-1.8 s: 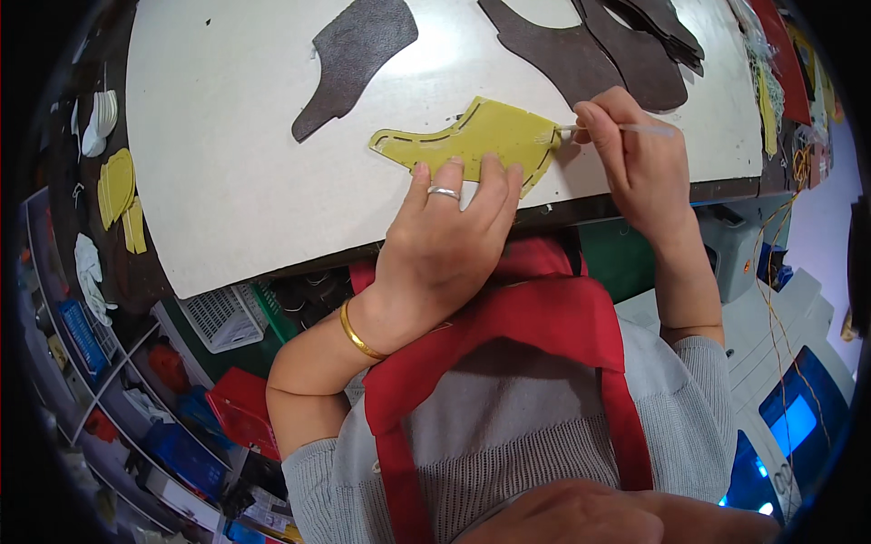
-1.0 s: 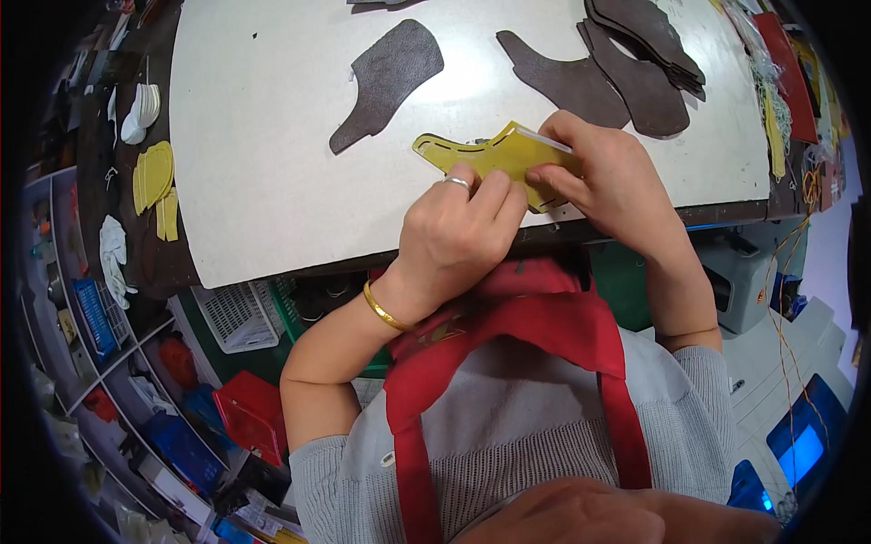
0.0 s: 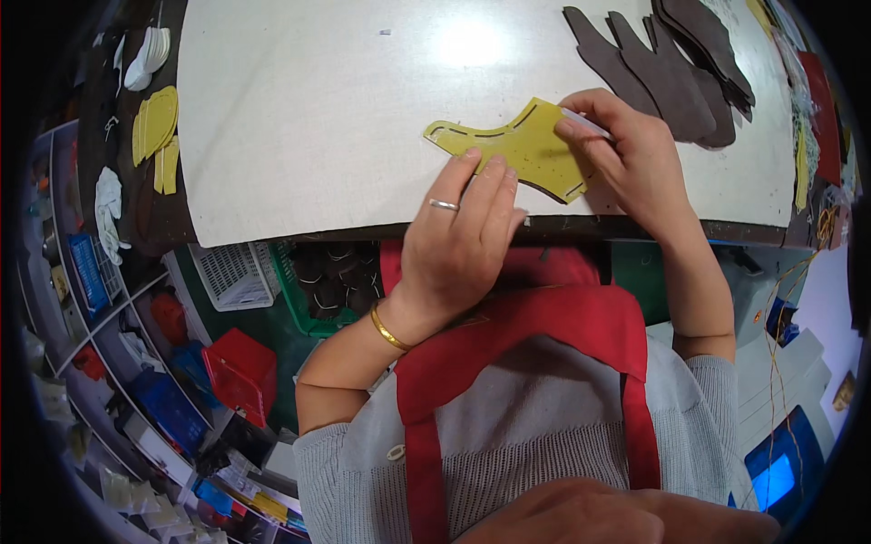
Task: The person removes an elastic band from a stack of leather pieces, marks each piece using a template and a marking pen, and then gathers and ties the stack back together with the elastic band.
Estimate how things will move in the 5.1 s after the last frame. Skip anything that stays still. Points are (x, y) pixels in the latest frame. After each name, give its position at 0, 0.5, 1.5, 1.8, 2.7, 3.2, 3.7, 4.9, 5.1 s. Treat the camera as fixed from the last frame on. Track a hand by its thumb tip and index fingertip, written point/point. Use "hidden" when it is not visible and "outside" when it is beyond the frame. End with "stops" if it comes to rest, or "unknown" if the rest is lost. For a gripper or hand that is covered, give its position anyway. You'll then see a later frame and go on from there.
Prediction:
yellow template: (528, 147) (539, 145) (538, 142) (535, 138) (655, 76) (675, 65) (536, 139) (461, 141) (493, 139)
silver marking pen: (585, 124) (638, 83) (665, 149) (668, 129) (698, 81) (754, 96) (592, 111) (495, 102) (504, 84)
brown leather piece: hidden hidden hidden hidden outside (548, 113) (521, 116) hidden hidden
left hand: (511, 210)/(510, 172) (510, 206)/(538, 176) (533, 211)/(554, 180) (530, 199)/(549, 173) outside (524, 159)/(536, 145) (527, 227)/(519, 172) (554, 217)/(559, 178) (558, 218)/(562, 176)
right hand: (567, 124)/(570, 107) (616, 101)/(619, 92) (617, 130)/(630, 138) (606, 142)/(604, 141) (676, 100)/(696, 85) (718, 82)/(707, 61) (566, 115)/(564, 102) (440, 120)/(456, 109) (436, 118)/(462, 104)

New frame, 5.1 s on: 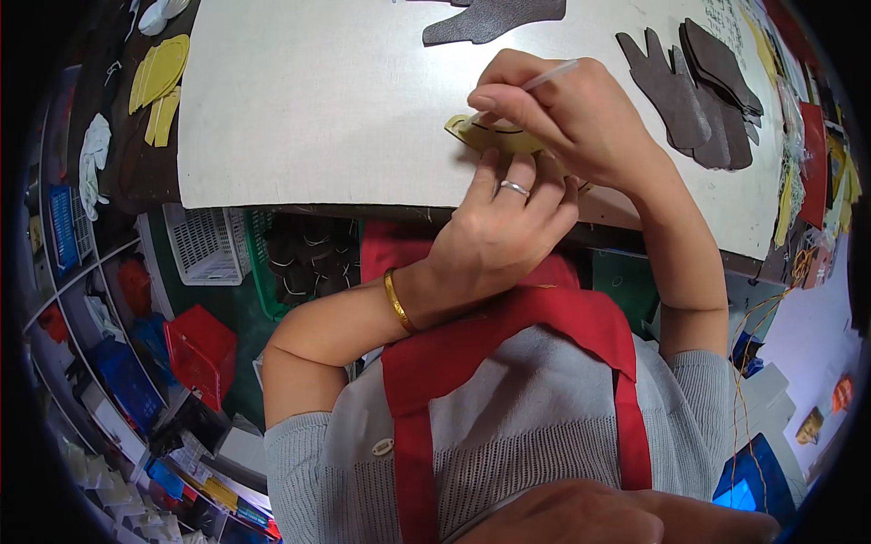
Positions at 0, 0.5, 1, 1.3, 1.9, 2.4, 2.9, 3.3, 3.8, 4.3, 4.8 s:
yellow template: (501, 137) (547, 142) (466, 134) (547, 142) (547, 140) (658, 99) (557, 136) (541, 137) (544, 129) (455, 130) (543, 131)
silver marking pen: (528, 86) (567, 88) (498, 83) (587, 93) (637, 202) (718, 109) (629, 102) (583, 96) (621, 78) (501, 84) (574, 68)
brown leather piece: (495, 16) (495, 16) (495, 16) (495, 16) (495, 16) (518, 0) (543, 104) hidden hidden hidden hidden
left hand: (553, 222)/(562, 183) (543, 213)/(561, 180) (548, 212)/(556, 180) (540, 209)/(561, 178) (538, 207)/(556, 177) (548, 96)/(562, 59) (529, 230)/(546, 179) (524, 232)/(519, 166) (525, 187)/(557, 157) (549, 205)/(560, 180) (548, 200)/(566, 168)
right hand: (461, 104)/(481, 98) (550, 84)/(559, 75) (455, 108)/(472, 101) (546, 105)/(563, 92) (593, 174)/(606, 179) (700, 116)/(691, 111) (605, 107)/(596, 95) (571, 105)/(572, 90) (606, 96)/(617, 77) (455, 111)/(466, 101) (557, 81)/(564, 64)

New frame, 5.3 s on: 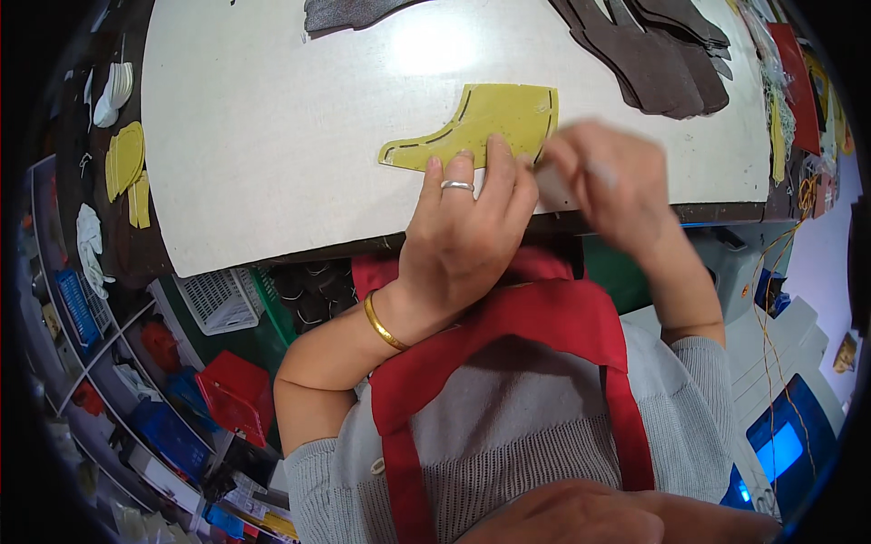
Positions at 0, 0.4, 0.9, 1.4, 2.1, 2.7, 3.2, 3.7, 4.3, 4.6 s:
yellow template: (487, 122) (491, 125) (634, 51) (501, 129) (506, 126) (508, 126) (502, 124) (513, 126) (545, 110) (502, 128)
silver marking pen: (593, 170) (514, 84) (533, 81) (552, 78) (638, 49) (512, 58) (626, 120) (537, 90) (625, 68) (557, 74)
brown leather piece: (359, 11) (359, 11) (494, 92) hidden hidden hidden hidden hidden (652, 49) (652, 49)
brown leather piece: hidden hidden (416, 20) (416, 20) (416, 20) (416, 20) (416, 20) (416, 20) (484, 148) (507, 165)
left hand: (505, 198)/(515, 163) (489, 180)/(500, 161) (485, 167)/(490, 120) (501, 233)/(482, 166) (503, 195)/(523, 155) (513, 200)/(521, 161) (518, 198)/(528, 154) (494, 182)/(510, 156) (505, 228)/(502, 168) (510, 237)/(484, 164)
right hand: (546, 130)/(557, 132) (532, 93)/(541, 70) (693, 61)/(676, 50) (533, 88)/(532, 76) (582, 47)/(584, 31) (480, 75)/(495, 59) (570, 113)/(583, 113) (553, 108)/(564, 87) (605, 71)/(594, 60) (535, 82)/(537, 76)

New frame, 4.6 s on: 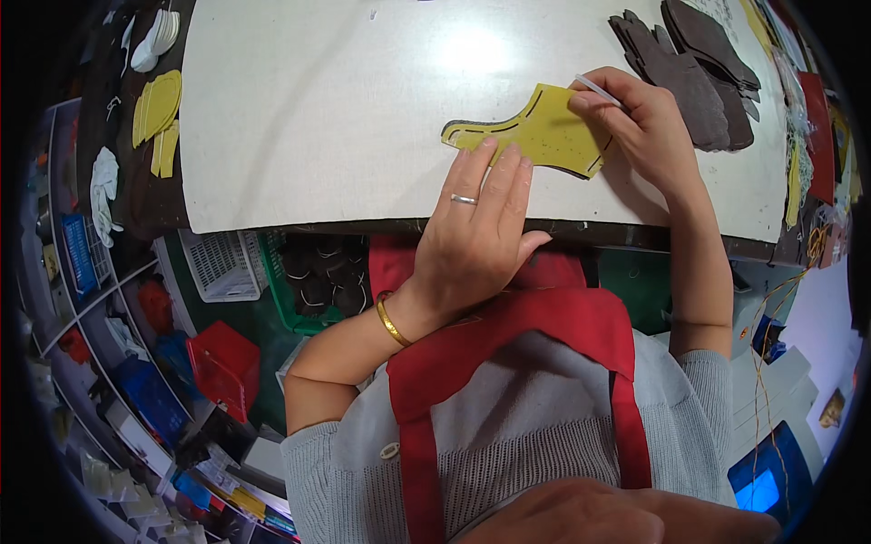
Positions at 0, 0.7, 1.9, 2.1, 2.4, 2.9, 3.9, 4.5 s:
yellow template: (542, 133) (540, 129) (545, 128) (545, 128) (539, 123) (681, 83) (557, 134) (556, 132)
silver marking pen: (599, 91) (614, 84) (656, 86) (666, 119) (686, 115) (733, 93) (615, 98) (689, 72)
brown leather piece: (544, 167) hidden hidden hidden hidden hidden (692, 89) (692, 89)
left hand: (534, 239)/(521, 165) (508, 190)/(519, 146) (548, 201)/(568, 168) (547, 196)/(567, 168) (543, 191)/(559, 166) (508, 41)/(511, 9) (528, 203)/(529, 150) (543, 193)/(560, 158)
right hand: (578, 95)/(579, 90) (591, 107)/(596, 86) (601, 81)/(603, 82) (625, 102)/(632, 105) (624, 117)/(619, 116) (719, 96)/(711, 92) (600, 106)/(599, 87) (621, 78)/(619, 64)

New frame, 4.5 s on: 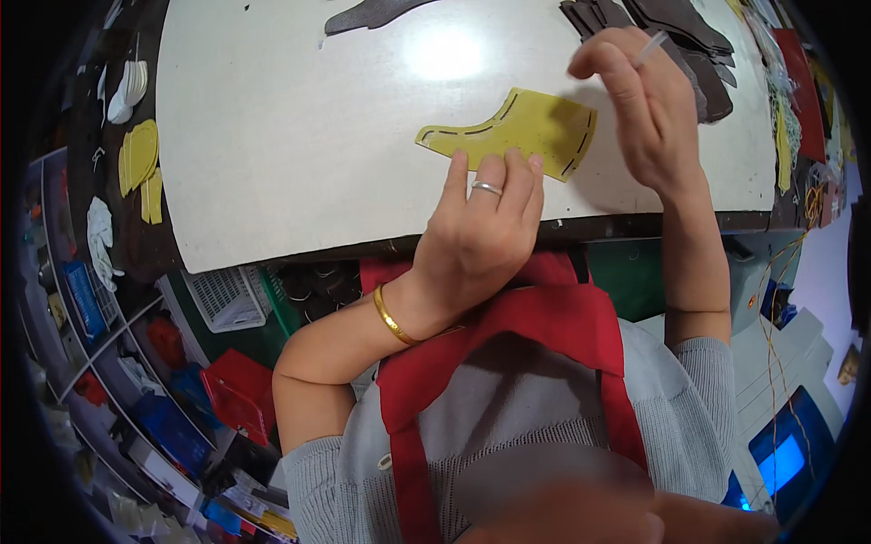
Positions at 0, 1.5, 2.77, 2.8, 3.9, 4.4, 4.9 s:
yellow template: (520, 132) (520, 125) (504, 132) (504, 132) (449, 133) (505, 126) (505, 122)
silver marking pen: (648, 49) hidden (559, 91) (557, 92) (460, 86) (525, 64) (589, 192)
brown leather piece: (378, 11) (378, 11) (508, 164) (507, 164) hidden hidden hidden
left hand: (514, 195)/(528, 158) (527, 195)/(545, 161) (499, 222)/(484, 159) (497, 220)/(483, 157) (518, 202)/(524, 166) (505, 190)/(524, 161) (508, 192)/(523, 160)
right hand: (575, 67)/(573, 52) (594, 130)/(587, 126) (530, 95)/(533, 83) (529, 94)/(532, 81) (405, 112)/(434, 96) (511, 64)/(524, 54) (557, 149)/(573, 148)

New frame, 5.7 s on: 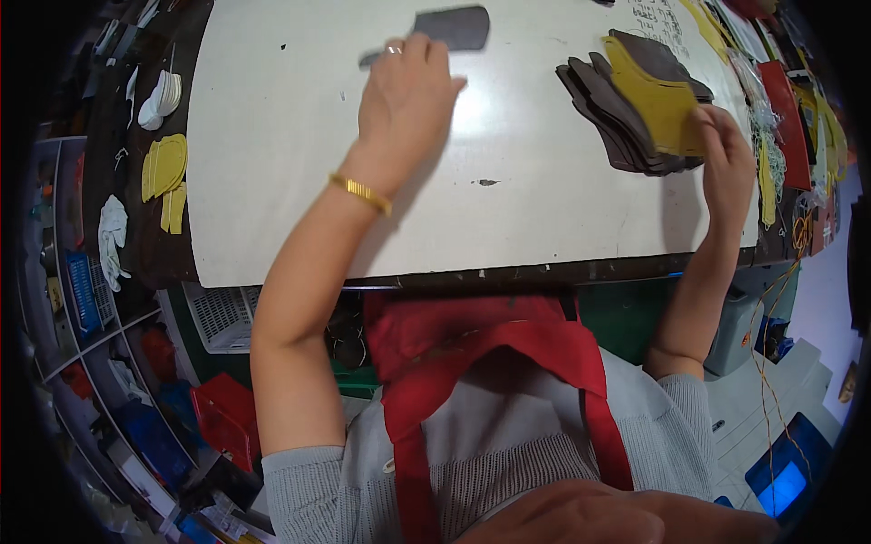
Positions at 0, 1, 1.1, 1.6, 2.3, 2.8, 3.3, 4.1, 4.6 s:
yellow template: (656, 102) (493, 170) (495, 170) (495, 167) (420, 181) (488, 171) (489, 166) (725, 117) (742, 151)
silver marking pen: hidden (531, 114) (549, 104) (552, 97) (442, 128) (519, 106) (582, 198) (652, 162) (678, 148)
brown leather piece: (444, 31) hidden hidden hidden hidden hidden hidden (659, 127) (644, 158)
left hand: (449, 96)/(445, 62) (476, 230)/(474, 191) (465, 222)/(474, 188) (485, 222)/(500, 186) (507, 235)/(516, 201) (498, 232)/(512, 194) (503, 228)/(515, 190) (591, 139)/(607, 123) (575, 183)/(620, 110)
right hand: (694, 113)/(687, 107) (517, 131)/(522, 123) (526, 129)/(532, 120) (539, 115)/(551, 108) (399, 168)/(420, 158) (494, 116)/(505, 109) (538, 181)/(547, 180) (745, 128)/(732, 123) (668, 157)/(669, 143)

